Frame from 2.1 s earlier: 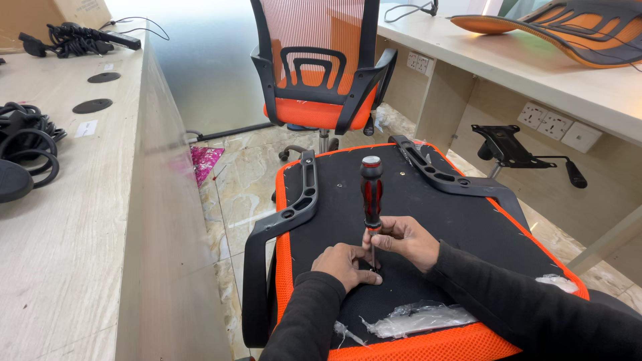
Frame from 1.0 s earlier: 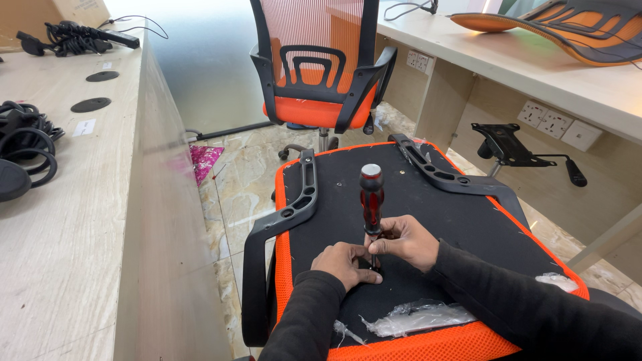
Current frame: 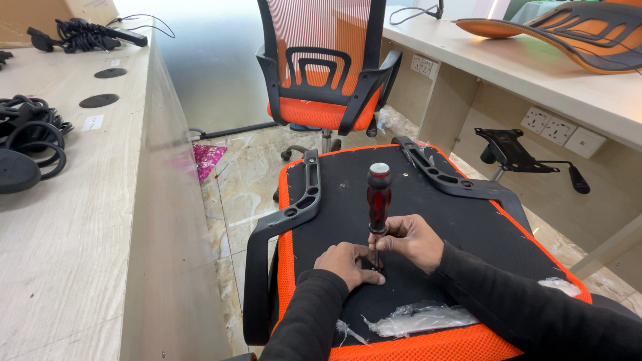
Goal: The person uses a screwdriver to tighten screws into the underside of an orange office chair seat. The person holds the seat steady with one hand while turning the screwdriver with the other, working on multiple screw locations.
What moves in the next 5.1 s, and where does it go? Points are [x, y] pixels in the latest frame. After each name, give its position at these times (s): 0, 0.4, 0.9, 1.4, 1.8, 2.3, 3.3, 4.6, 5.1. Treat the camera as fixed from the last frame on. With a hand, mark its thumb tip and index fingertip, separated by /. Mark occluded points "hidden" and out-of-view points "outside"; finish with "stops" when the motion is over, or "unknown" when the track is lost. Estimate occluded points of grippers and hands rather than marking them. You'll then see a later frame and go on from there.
left hand: [384, 284]/[376, 269] [384, 283]/[375, 270] [386, 270]/[376, 262] [381, 270]/[381, 262] stops

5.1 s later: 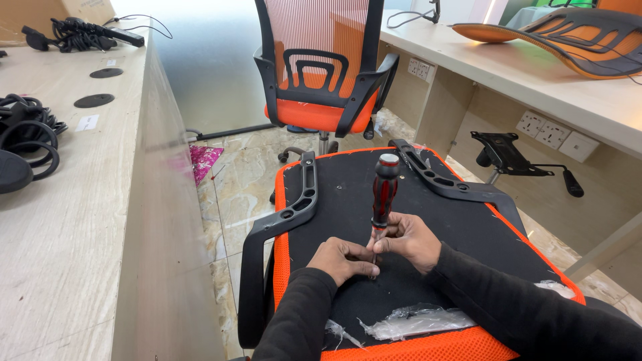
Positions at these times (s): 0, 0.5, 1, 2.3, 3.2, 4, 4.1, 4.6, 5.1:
red and black screwdriver: [382, 207] [375, 210] [373, 204] [370, 206] [377, 206] [366, 204] [365, 207] [369, 203] [376, 202]
right hand: [376, 246]/[375, 235] [373, 247]/[371, 241] [374, 240]/[370, 246] [374, 243]/[369, 241] [376, 240]/[373, 240] [374, 244]/[365, 241] [373, 244]/[367, 235] [374, 239]/[367, 240] [376, 236]/[370, 240]

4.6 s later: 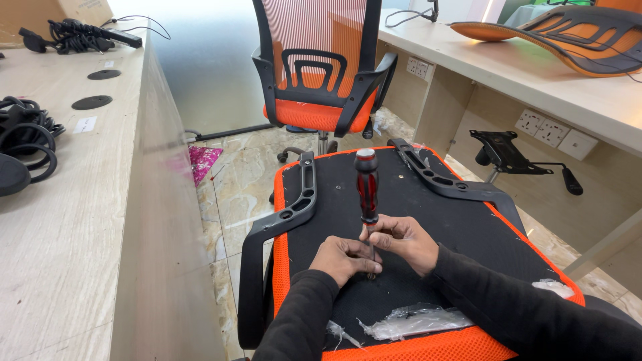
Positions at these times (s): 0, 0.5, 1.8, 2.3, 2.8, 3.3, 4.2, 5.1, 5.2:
red and black screwdriver: [368, 203] [375, 202] [375, 203] [376, 205] [371, 204] [384, 189] [362, 252] [367, 250] [367, 250]
small metal screw: hidden hidden hidden hidden hidden [377, 266] hidden [340, 237] [347, 238]
left hand: [377, 269]/[378, 260] [380, 270]/[385, 259] [381, 270]/[383, 262] [380, 276]/[372, 268] [380, 268]/[378, 259] [381, 280]/[378, 266] [339, 219]/[343, 219] [323, 219]/[337, 216] [329, 220]/[342, 217]
right hand: [373, 239]/[367, 240] [375, 236]/[369, 240] [374, 238]/[371, 241] [375, 241]/[372, 240] [371, 244]/[366, 242] [381, 225]/[377, 228] [379, 257]/[368, 243] [365, 272]/[350, 250] [362, 274]/[346, 253]

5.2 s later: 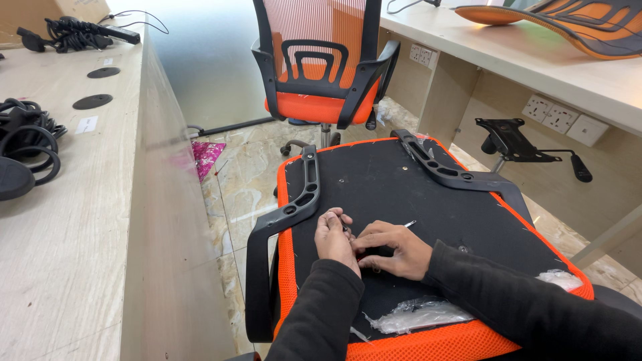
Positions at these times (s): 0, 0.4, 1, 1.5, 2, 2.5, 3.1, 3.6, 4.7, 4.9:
small metal screw: [348, 232] [352, 234] [369, 225] [376, 263] stops
left hand: [330, 214]/[343, 211] [338, 215]/[350, 215] [347, 218]/[357, 222] [353, 232]/[347, 237] stops
right hand: [364, 267]/[348, 247] [365, 257]/[351, 245] [376, 227]/[369, 224] [377, 250]/[374, 257] [376, 272]/[373, 266] [373, 278]/[372, 265] [370, 276]/[378, 268] [373, 279]/[382, 267] [373, 280]/[380, 266] [372, 275]/[378, 267]

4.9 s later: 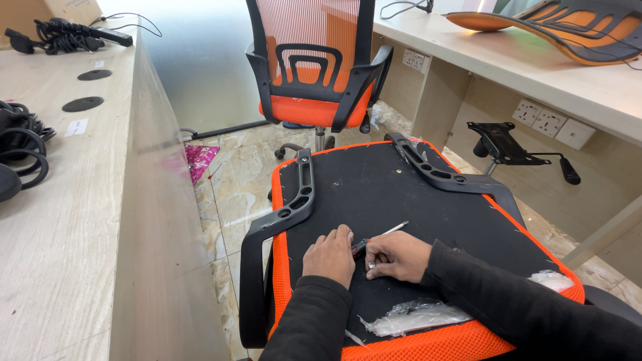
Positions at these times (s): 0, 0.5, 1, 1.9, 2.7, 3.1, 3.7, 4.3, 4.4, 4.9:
red and black screwdriver: [363, 244] [363, 244] [363, 244] [363, 244] [362, 211] [390, 194] [371, 204] [367, 218] [370, 211] [379, 206]
left hand: [350, 234]/[344, 242] [350, 235]/[344, 243] [350, 234]/[345, 241] [350, 235]/[344, 242] [339, 223]/[342, 216] [364, 269]/[364, 265] [371, 279]/[363, 269] [374, 276]/[366, 265] stops
right hand: [368, 278]/[374, 271] [368, 280]/[375, 270] [369, 280]/[376, 270] [368, 276]/[373, 265] [380, 222]/[376, 227] [381, 226]/[380, 227] [373, 244]/[373, 247] [372, 249]/[371, 251] [373, 246]/[373, 247] [376, 243]/[374, 243]

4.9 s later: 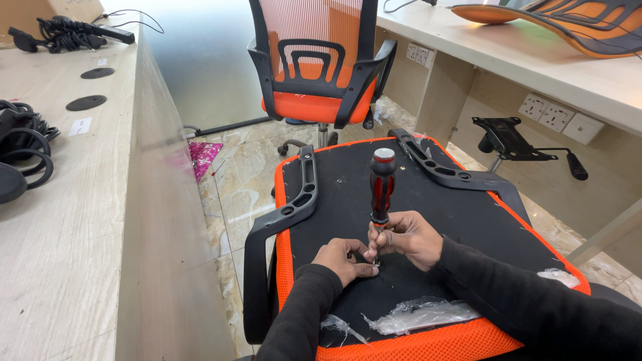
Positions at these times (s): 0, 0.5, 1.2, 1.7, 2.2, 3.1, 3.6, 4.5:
small metal screw: [376, 264] [368, 260] [355, 255] stops
left hand: [377, 272]/[369, 263] [381, 263]/[373, 254] [381, 262]/[382, 257] [382, 268]/[377, 259] [380, 266]/[377, 260] [378, 261]/[378, 253] stops

